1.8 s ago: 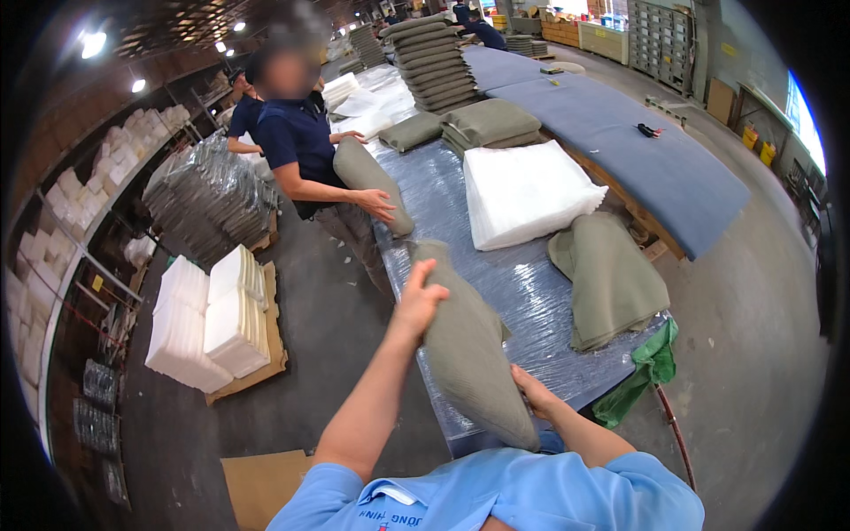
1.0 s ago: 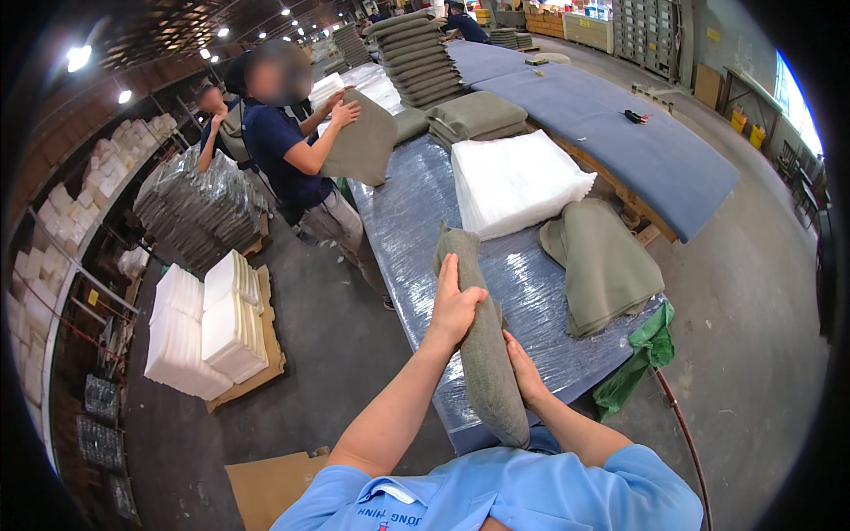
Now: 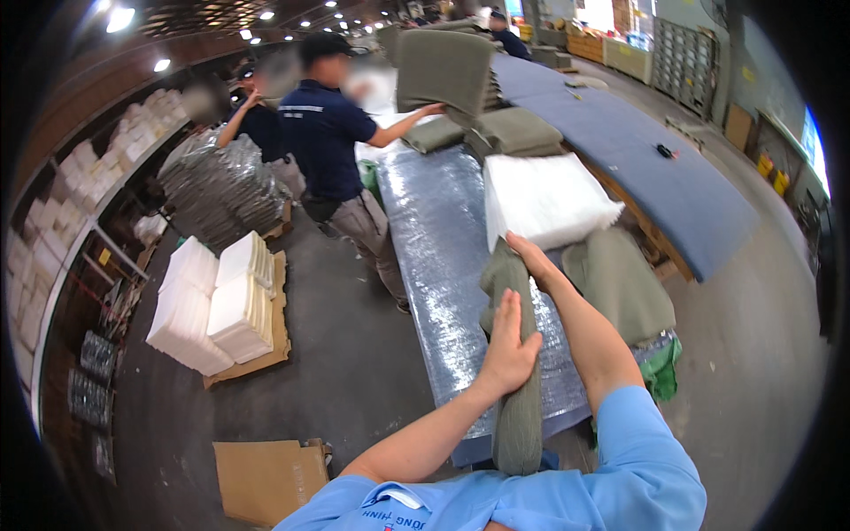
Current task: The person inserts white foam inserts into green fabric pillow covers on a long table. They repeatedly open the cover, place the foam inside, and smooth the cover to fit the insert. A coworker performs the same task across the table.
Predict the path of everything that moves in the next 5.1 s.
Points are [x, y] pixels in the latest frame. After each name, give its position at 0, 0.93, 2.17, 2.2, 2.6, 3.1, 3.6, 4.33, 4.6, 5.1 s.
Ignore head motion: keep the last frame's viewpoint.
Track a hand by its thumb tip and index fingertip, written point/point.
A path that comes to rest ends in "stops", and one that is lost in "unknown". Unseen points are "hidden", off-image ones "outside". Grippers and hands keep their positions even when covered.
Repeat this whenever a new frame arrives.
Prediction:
green fabric-covered cushion: [517, 358] [514, 352] [519, 343] [518, 344] [515, 352] [505, 350] [476, 353] [478, 383] [479, 357] [474, 317]
left hand: [530, 334]/[505, 293] [520, 248]/[515, 251] [501, 240]/[503, 250] [500, 237]/[502, 247] [510, 231]/[504, 246] [535, 267]/[503, 243] [452, 269]/[440, 248] [410, 422]/[426, 425] [430, 414]/[445, 415] [483, 374]/[457, 335]
right hand: [498, 236]/[498, 241] [511, 223]/[523, 242] [535, 252]/[521, 263] [532, 252]/[519, 264] [527, 259]/[516, 273] [506, 244]/[508, 251] [547, 317]/[548, 317] [564, 295]/[546, 311] [520, 238]/[508, 259] [453, 279]/[457, 297]

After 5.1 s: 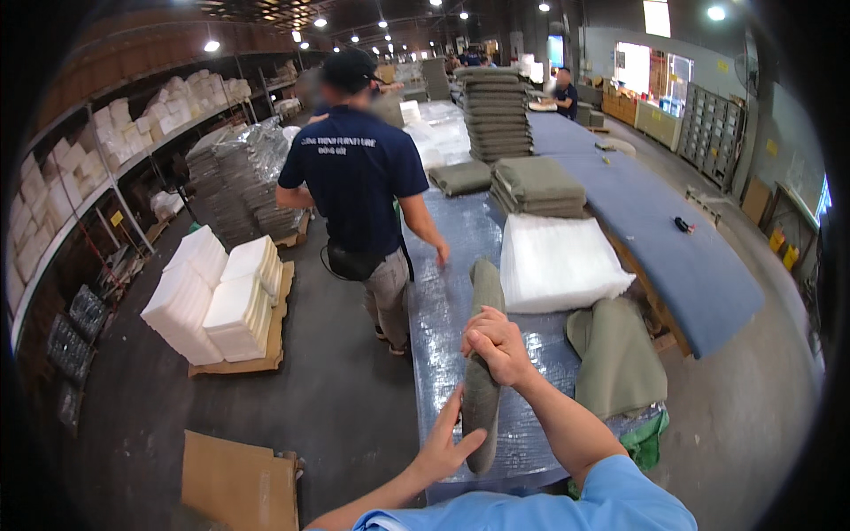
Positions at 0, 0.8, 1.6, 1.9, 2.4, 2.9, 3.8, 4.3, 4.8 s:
green fabric-covered cushion: [482, 372] [495, 372] [508, 379] [513, 377] [514, 375] [507, 374] [518, 376] [515, 377] [489, 376]
left hand: [481, 427]/[462, 385] [509, 468]/[503, 412] [498, 283]/[500, 286] [504, 281]/[505, 283] [505, 309]/[505, 305] [498, 268]/[499, 272] [505, 260]/[510, 274] [516, 269]/[521, 280] [482, 294]/[478, 288]
right hand: [470, 334]/[470, 351] [503, 284]/[494, 282] [514, 274]/[497, 300] [515, 278]/[506, 296] [530, 308]/[531, 306] [525, 281]/[519, 289] [528, 285]/[522, 299] [519, 276]/[519, 276] [539, 310]/[535, 311]

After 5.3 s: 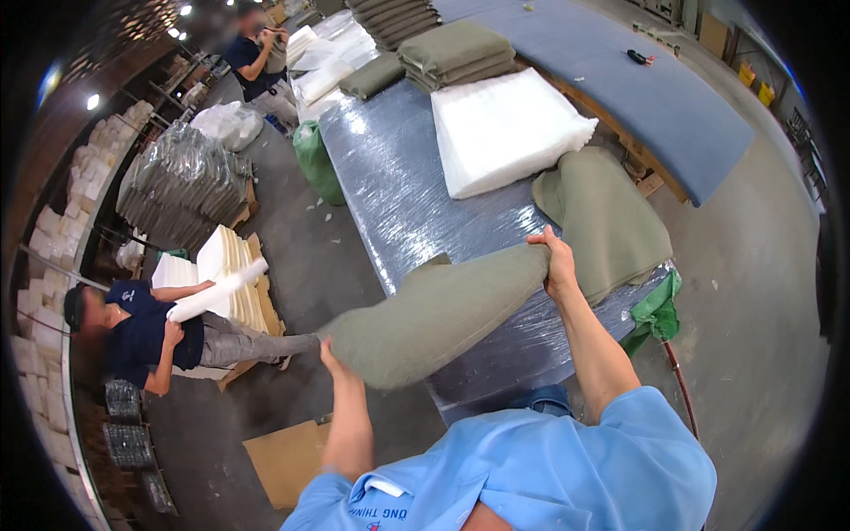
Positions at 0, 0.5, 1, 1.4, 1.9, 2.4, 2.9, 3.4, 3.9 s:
green fabric-covered cushion: [436, 316] [460, 311] [452, 302] [441, 299] [423, 327] [464, 393] [479, 401] [489, 411] [490, 396]
left hand: [328, 335]/[348, 320] [402, 382]/[422, 372] [437, 386]/[406, 359] [411, 386]/[387, 362] [296, 360]/[322, 353] [382, 425]/[382, 413] [411, 428]/[405, 411] [461, 357]/[450, 333] [454, 333]/[454, 331]
right hand: [546, 226]/[527, 239] [473, 169]/[468, 191] [467, 169]/[459, 191] [473, 185]/[463, 199] [540, 237]/[522, 236] [561, 342]/[555, 331] [559, 354]/[563, 332] [475, 338]/[475, 326] [474, 328]/[483, 330]

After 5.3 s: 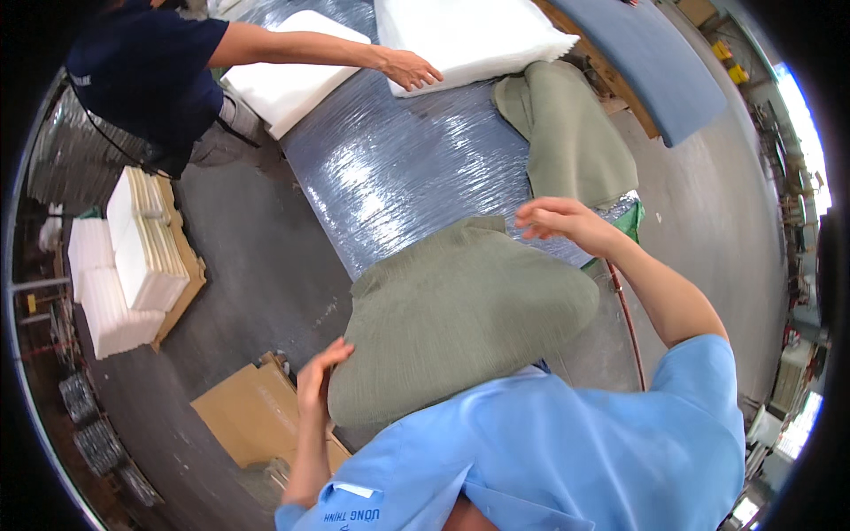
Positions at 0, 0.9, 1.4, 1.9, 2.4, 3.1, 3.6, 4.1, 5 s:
green fabric-covered cushion: [458, 319] [452, 356] [431, 349] [451, 340] [454, 335] [449, 335] [445, 337] [449, 330] [438, 330]
left hand: [323, 355]/[348, 344] [303, 399]/[335, 377] [392, 374]/[393, 347] [432, 288]/[417, 262] [437, 270]/[427, 277] [416, 259]/[410, 267] [401, 286]/[388, 288] [386, 283]/[376, 287] [384, 341]/[366, 345]
right hand: [531, 213]/[514, 217] [580, 272]/[549, 288] [459, 259]/[457, 239] [447, 254]/[442, 247] [441, 266]/[449, 264] [433, 258]/[439, 250] [460, 256]/[464, 252] [470, 255]/[476, 249] [517, 300]/[531, 302]

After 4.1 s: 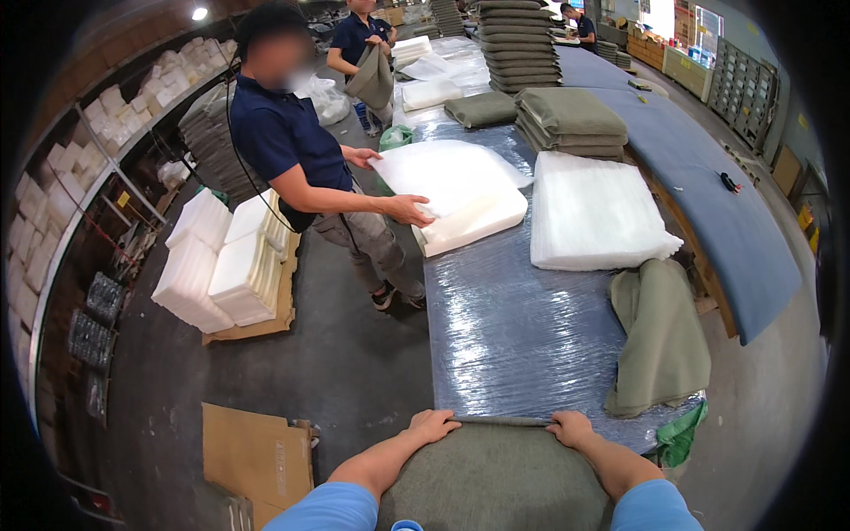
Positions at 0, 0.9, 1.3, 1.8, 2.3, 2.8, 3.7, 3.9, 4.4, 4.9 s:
green fabric-covered cushion: [497, 481] [490, 475] [497, 473] [512, 462] [559, 452] [594, 473] [597, 446] [592, 448] [598, 437] [576, 420]
left hand: [464, 419]/[453, 419] [440, 463]/[416, 461] [434, 431]/[443, 442] [436, 404]/[478, 400] [612, 332]/[630, 351] [600, 399]/[608, 349] [590, 450]/[609, 382] [585, 476]/[609, 391] [574, 492]/[601, 412] [595, 381]/[593, 327]
right hand: [546, 424]/[552, 421] [570, 472]/[580, 480] [563, 437]/[574, 442] [565, 455]/[546, 459] [590, 439]/[572, 419] [666, 457]/[655, 388] [642, 450]/[645, 390] [644, 430]/[645, 375] [604, 479]/[629, 410] [613, 362]/[627, 319]

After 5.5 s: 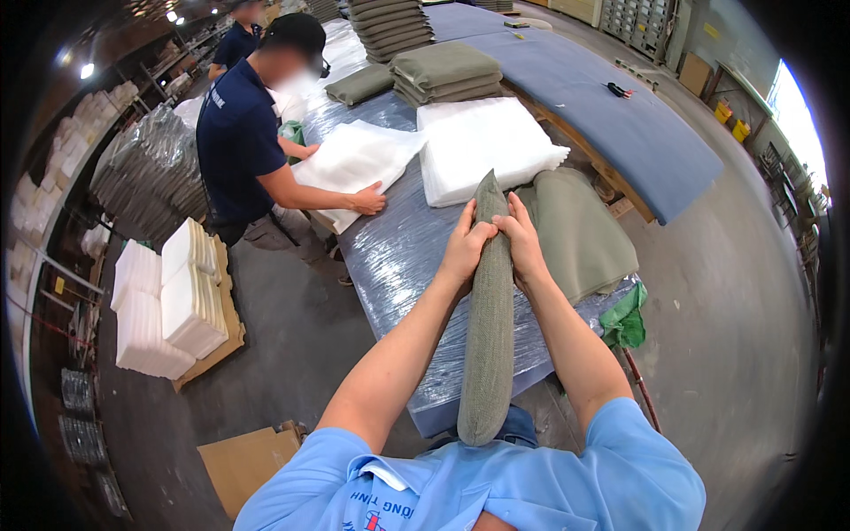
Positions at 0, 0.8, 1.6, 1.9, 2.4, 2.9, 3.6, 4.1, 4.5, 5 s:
green fabric-covered cushion: [489, 308] [490, 317] [497, 320] [494, 325] [499, 336] [512, 328] [486, 292] [478, 308] [466, 284] [444, 277]
left hand: [494, 224]/[480, 201] [477, 163]/[479, 186] [483, 171]/[501, 206] [493, 190]/[504, 223] [512, 202]/[504, 227] [522, 208]/[518, 224] [471, 190]/[472, 202] [367, 230]/[374, 238] [343, 297]/[350, 297] [351, 321]/[343, 315]
right hand: [501, 217]/[512, 195] [500, 198]/[485, 212] [526, 179]/[518, 192] [491, 170]/[502, 194] [490, 172]/[495, 186] [505, 170]/[511, 186] [470, 160]/[472, 177] [590, 323]/[574, 328] [584, 232]/[569, 249] [517, 176]/[515, 197]

